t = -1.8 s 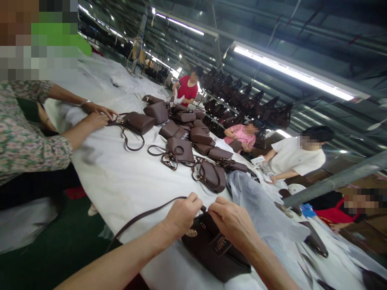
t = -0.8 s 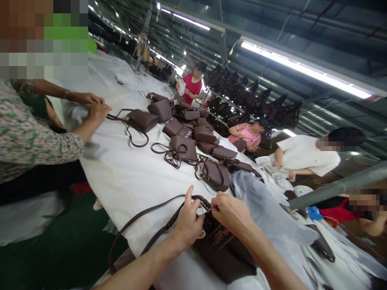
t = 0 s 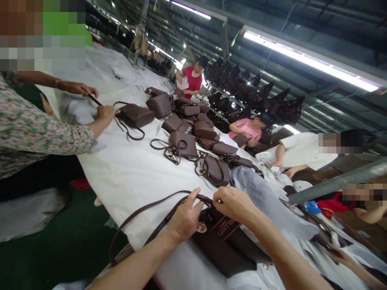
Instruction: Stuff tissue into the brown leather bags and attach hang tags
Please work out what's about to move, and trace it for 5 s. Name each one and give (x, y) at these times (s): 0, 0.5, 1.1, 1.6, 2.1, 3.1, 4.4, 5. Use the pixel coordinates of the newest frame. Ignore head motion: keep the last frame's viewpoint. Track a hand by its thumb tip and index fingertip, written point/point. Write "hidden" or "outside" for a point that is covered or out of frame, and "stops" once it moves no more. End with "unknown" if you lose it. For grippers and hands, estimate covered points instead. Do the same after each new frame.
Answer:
brown leather crossbody bag: (226, 244) (227, 243) (227, 244) (225, 245) (223, 247) (226, 247) (234, 242) (237, 238)
black hang tag: (225, 227) (222, 227) (226, 231) (219, 225) (213, 236) (211, 236) hidden hidden
left hand: (196, 210)/(205, 204) (201, 215)/(210, 211) (209, 198)/(212, 207) (212, 214)/(214, 210) (196, 213)/(199, 216) (206, 206)/(205, 206) (197, 193)/(194, 188) (191, 185)/(193, 179)
right hand: (218, 200)/(215, 205) (218, 201)/(215, 205) (217, 200)/(216, 205) (217, 203)/(212, 203) (212, 205)/(205, 207) (213, 203)/(211, 211) (212, 211)/(207, 215) (212, 199)/(203, 198)

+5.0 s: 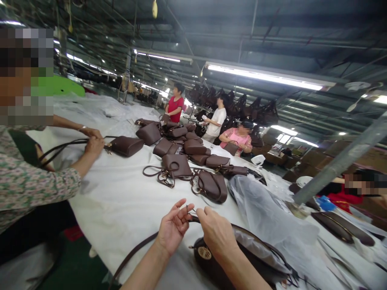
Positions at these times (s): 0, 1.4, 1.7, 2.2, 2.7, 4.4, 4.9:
brown leather crossbody bag: (239, 259) (241, 266) (237, 261) (253, 280) (238, 275) (213, 261) (222, 273)
black hang tag: hidden (181, 277) (181, 277) outside outside (173, 263) (176, 275)
left hand: (183, 208)/(185, 201) (195, 237)/(204, 220) (170, 220)/(174, 219) (182, 187)/(192, 192) (223, 174)/(223, 177) (204, 200)/(203, 201) (230, 211)/(234, 219)
right hand: (207, 219)/(199, 220) (255, 275)/(241, 253) outside/(267, 285) (228, 286)/(218, 266) (244, 182)/(241, 151) unknown

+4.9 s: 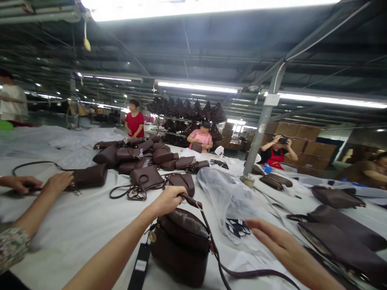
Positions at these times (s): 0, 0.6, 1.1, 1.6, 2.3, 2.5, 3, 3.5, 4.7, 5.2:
brown leather crossbody bag: (180, 248) (175, 244) (178, 239) (177, 238) (174, 238) (174, 237) (176, 246) (176, 247) (182, 239) (185, 241)
black hang tag: (140, 267) (136, 263) (135, 262) (134, 261) (132, 258) (133, 257) (132, 271) (134, 269) (148, 263) (154, 261)
left hand: (182, 199)/(185, 204) (186, 206)/(185, 203) (179, 184)/(187, 191) (152, 169)/(152, 178) (171, 179)/(164, 187) (170, 177)/(172, 185) (157, 170)/(152, 179) (193, 205)/(189, 203) (188, 205)/(179, 208) (185, 204)/(179, 208)
right hand: (253, 234)/(245, 228) (187, 182)/(194, 190) (192, 200)/(195, 213) (191, 230)/(192, 219) (201, 187)/(204, 196) (206, 191)/(198, 184) (203, 206)/(200, 213) (195, 191)/(200, 196) (245, 228)/(243, 229) (240, 269)/(238, 268)

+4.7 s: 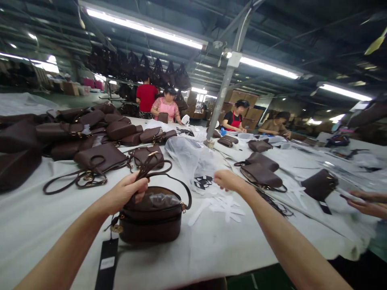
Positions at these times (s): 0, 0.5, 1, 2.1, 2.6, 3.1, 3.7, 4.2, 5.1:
brown leather crossbody bag: (151, 217) (155, 219) (151, 226) (141, 215) (147, 228) (149, 228) (156, 211) (160, 205) (154, 225)
white paper strip: hidden (205, 226) (202, 216) (149, 178) (158, 194) (160, 187) stops
left hand: (154, 181)/(145, 186) (150, 181)/(144, 187) (157, 181)/(151, 185) (149, 174)/(155, 181) (153, 178)/(154, 188) (154, 180)/(162, 179) (154, 186)/(162, 184) (155, 191)/(160, 195) (156, 186)/(157, 191)
right hand: (210, 184)/(208, 185) (205, 212)/(204, 212) (196, 211)/(199, 223) (147, 176)/(151, 185) (149, 205)/(150, 187) (159, 181)/(161, 190) (154, 180)/(160, 185) (157, 180)/(158, 182) (164, 181)/(161, 184)

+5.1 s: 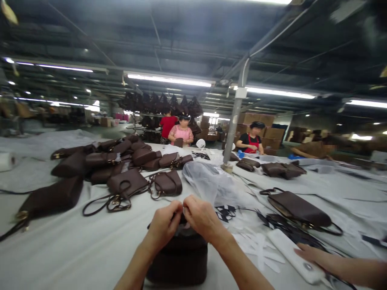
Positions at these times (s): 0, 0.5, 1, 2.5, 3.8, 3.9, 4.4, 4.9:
white paper strip: (184, 216) (183, 217) (186, 217) (182, 210) (173, 196) (171, 186) (170, 201) (173, 215)
left hand: (179, 213)/(180, 218) (177, 213)/(180, 215) (177, 210)/(179, 214) (177, 212)/(180, 216) (177, 212)/(174, 212) (174, 209)/(174, 208) (151, 204)/(159, 211) (156, 215)/(163, 229)
right hand: (186, 208)/(183, 211) (187, 208)/(186, 212) (190, 211)/(187, 206) (182, 207)/(181, 207) (170, 178)/(169, 172) (168, 195)/(168, 174) (171, 218)/(177, 220) (177, 232)/(182, 237)

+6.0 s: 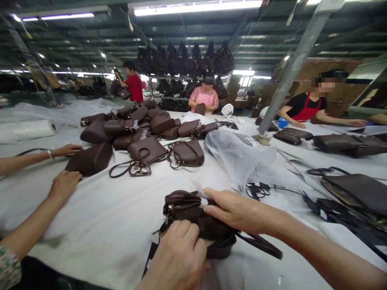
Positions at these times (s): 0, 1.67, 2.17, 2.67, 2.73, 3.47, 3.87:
brown leather crossbody bag: (203, 227) (199, 221) (203, 222) (207, 223) (205, 216) (206, 225) (205, 226)
left hand: (209, 260)/(201, 253) (212, 269)/(217, 263) unknown
right hand: (205, 208)/(208, 209) (215, 227)/(212, 234) unknown

